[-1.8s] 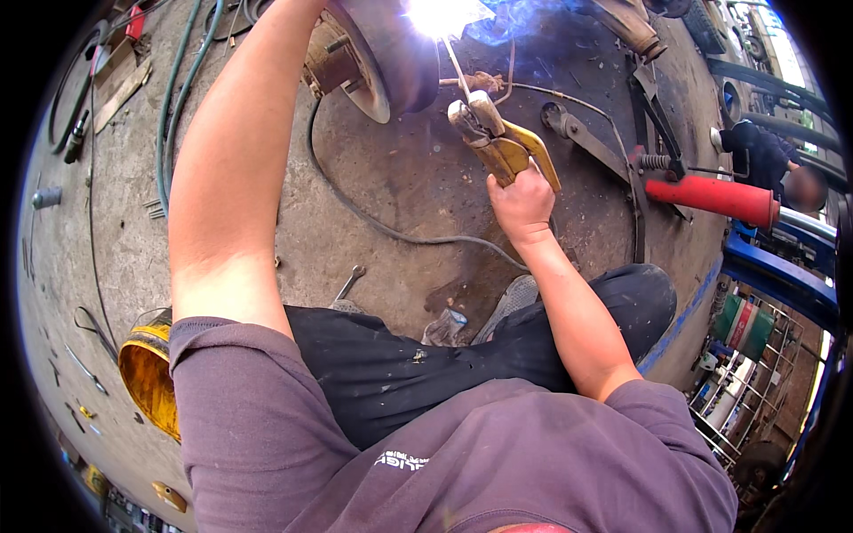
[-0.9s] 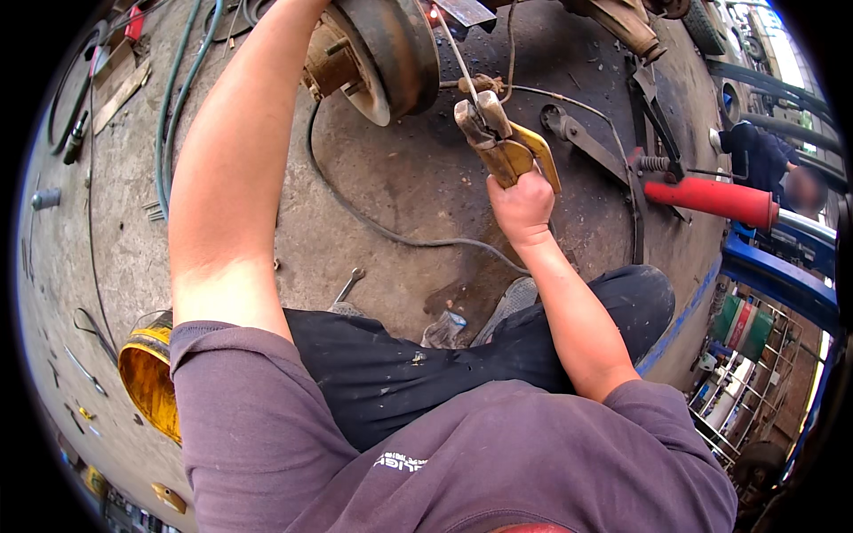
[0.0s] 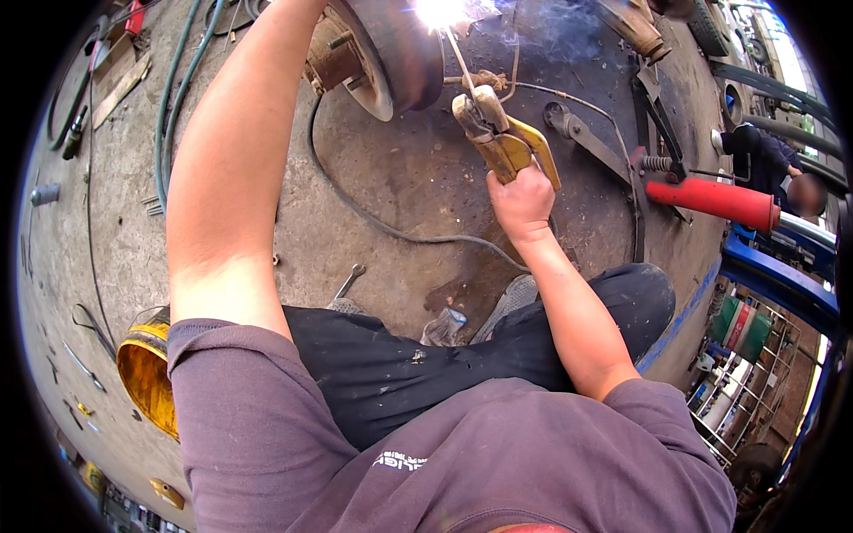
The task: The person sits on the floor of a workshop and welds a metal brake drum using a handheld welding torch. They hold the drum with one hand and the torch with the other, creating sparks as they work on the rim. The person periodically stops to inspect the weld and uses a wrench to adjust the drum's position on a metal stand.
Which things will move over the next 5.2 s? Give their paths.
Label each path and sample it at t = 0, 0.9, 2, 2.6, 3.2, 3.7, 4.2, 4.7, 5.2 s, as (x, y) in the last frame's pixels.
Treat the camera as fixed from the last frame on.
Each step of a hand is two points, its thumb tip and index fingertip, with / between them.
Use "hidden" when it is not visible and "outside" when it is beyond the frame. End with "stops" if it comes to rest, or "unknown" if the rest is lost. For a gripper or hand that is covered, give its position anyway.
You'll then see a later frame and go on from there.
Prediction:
yellow welding electrode holder: (503, 147) (521, 147) (503, 143) (502, 142) (515, 142) (503, 140) (502, 139) (501, 139) (514, 144)
right hand: (488, 175)/(513, 162) (501, 164)/(517, 158) (487, 170)/(510, 159) (488, 169)/(508, 159) stops

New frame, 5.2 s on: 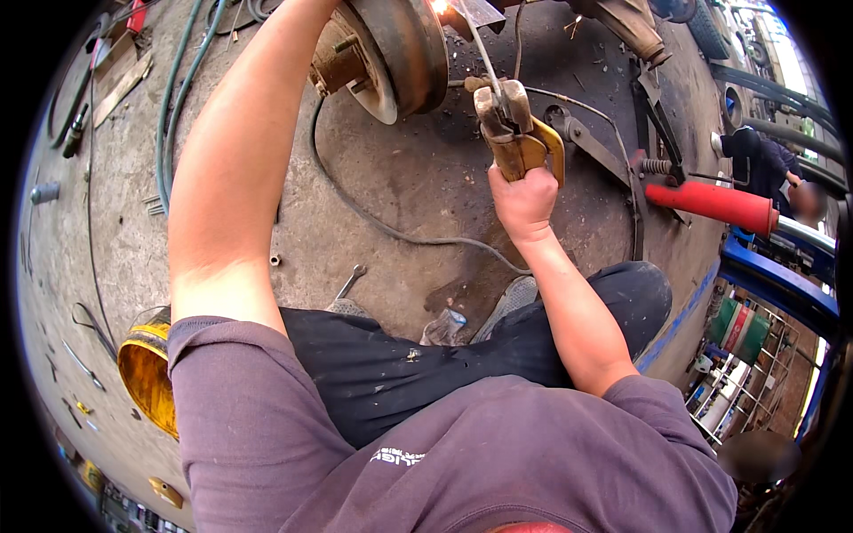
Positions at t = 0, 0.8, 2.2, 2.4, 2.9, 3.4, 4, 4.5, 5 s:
yellow welding electrode holder: (516, 147) (503, 140) (502, 138) (520, 142) (507, 138) (501, 135) (500, 136) (500, 136) (515, 141)

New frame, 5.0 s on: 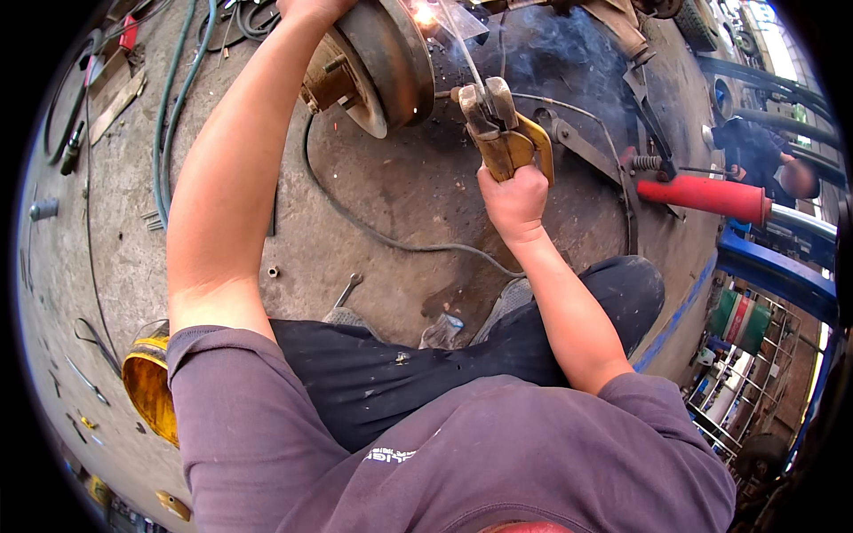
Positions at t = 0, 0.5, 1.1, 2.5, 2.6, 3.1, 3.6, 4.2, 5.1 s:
yellow welding electrode holder: (505, 147) (497, 148) (492, 140) (492, 136) (506, 137) (492, 135) (488, 131) stops

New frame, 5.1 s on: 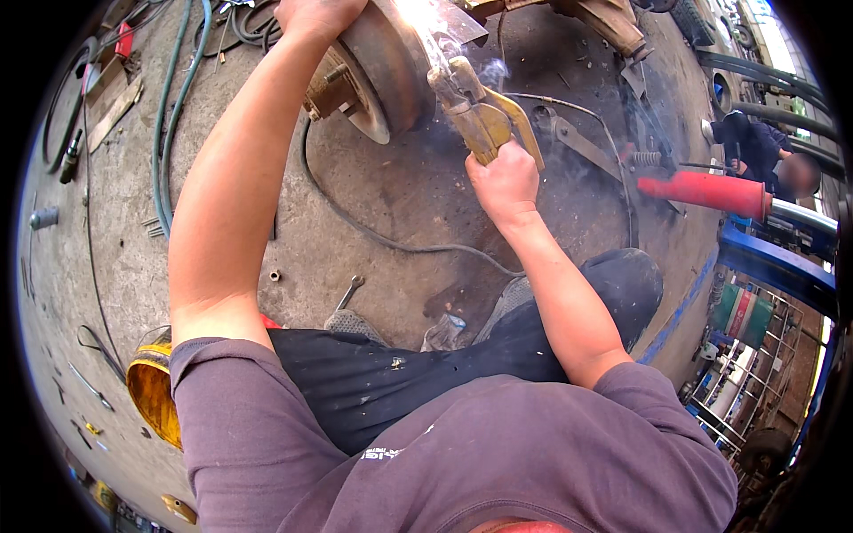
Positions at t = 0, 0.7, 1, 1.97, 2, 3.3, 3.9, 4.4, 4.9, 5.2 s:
yellow welding electrode holder: (482, 127) (695, 192) (715, 322) (573, 339) (573, 339) hidden hidden hidden hidden hidden
long steel combination wrench: hidden hidden hidden (526, 381) (526, 381) (603, 156) (471, 39) (446, 53) (452, 49) (453, 40)
right hand: (472, 154)/(492, 149) (665, 188)/(677, 183) (721, 306)/(720, 307) (573, 361)/(561, 364) (564, 365)/(554, 369) (613, 212)/(605, 204) (483, 100)/(479, 94) (465, 90)/(467, 86) (470, 87)/(478, 90) (470, 87)/(480, 90)

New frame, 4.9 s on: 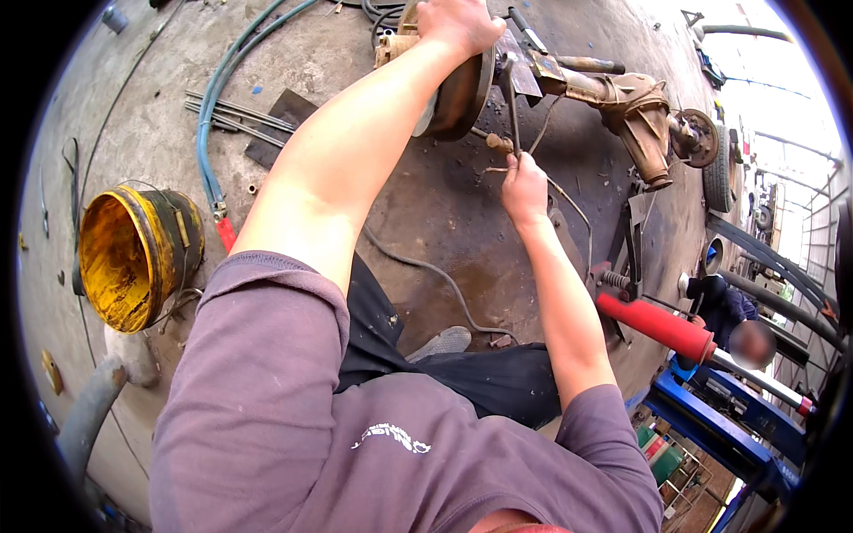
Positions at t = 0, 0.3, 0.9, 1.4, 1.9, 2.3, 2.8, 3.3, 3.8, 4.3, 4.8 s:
long steel combination wrench: (514, 120) (520, 113) (512, 130) (509, 129) (513, 119) (523, 99) (525, 91) (507, 98) (502, 95) (505, 72) (498, 80)
right hand: (511, 156)/(515, 162) (511, 156)/(516, 163) (509, 155)/(514, 159) (507, 154)/(512, 163) (511, 145)/(518, 158) (513, 137)/(520, 150) (512, 132)/(521, 144) (498, 124)/(502, 136) (493, 122)/(497, 131) (498, 112)/(500, 115) (500, 113)/(500, 112)

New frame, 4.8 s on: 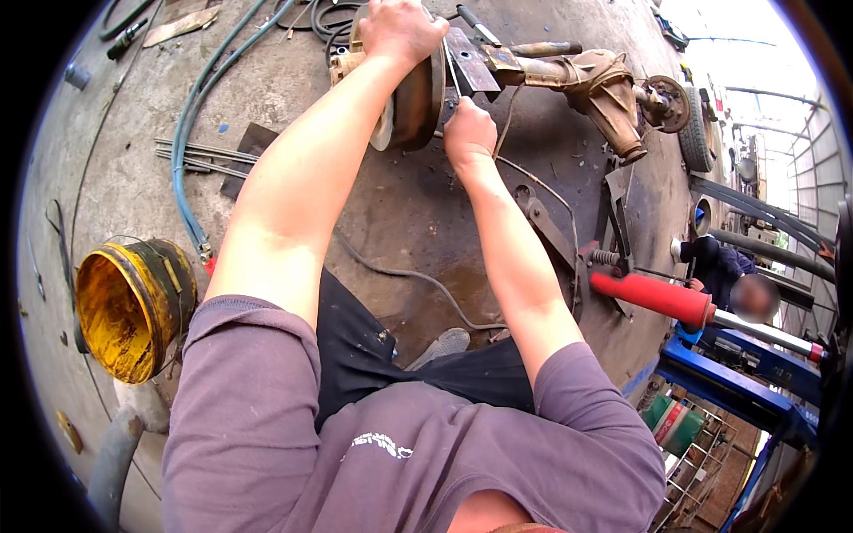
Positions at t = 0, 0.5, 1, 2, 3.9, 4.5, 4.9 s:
long steel combination wrench: (454, 81) (470, 79) (469, 80) (501, 83) (495, 86) (489, 115) (494, 158)
right hand: (462, 114)/(462, 113) (482, 98)/(481, 99) (487, 115)/(488, 115) (513, 115)/(517, 113) (510, 123)/(513, 123) (505, 141)/(508, 145) (513, 185)/(514, 177)

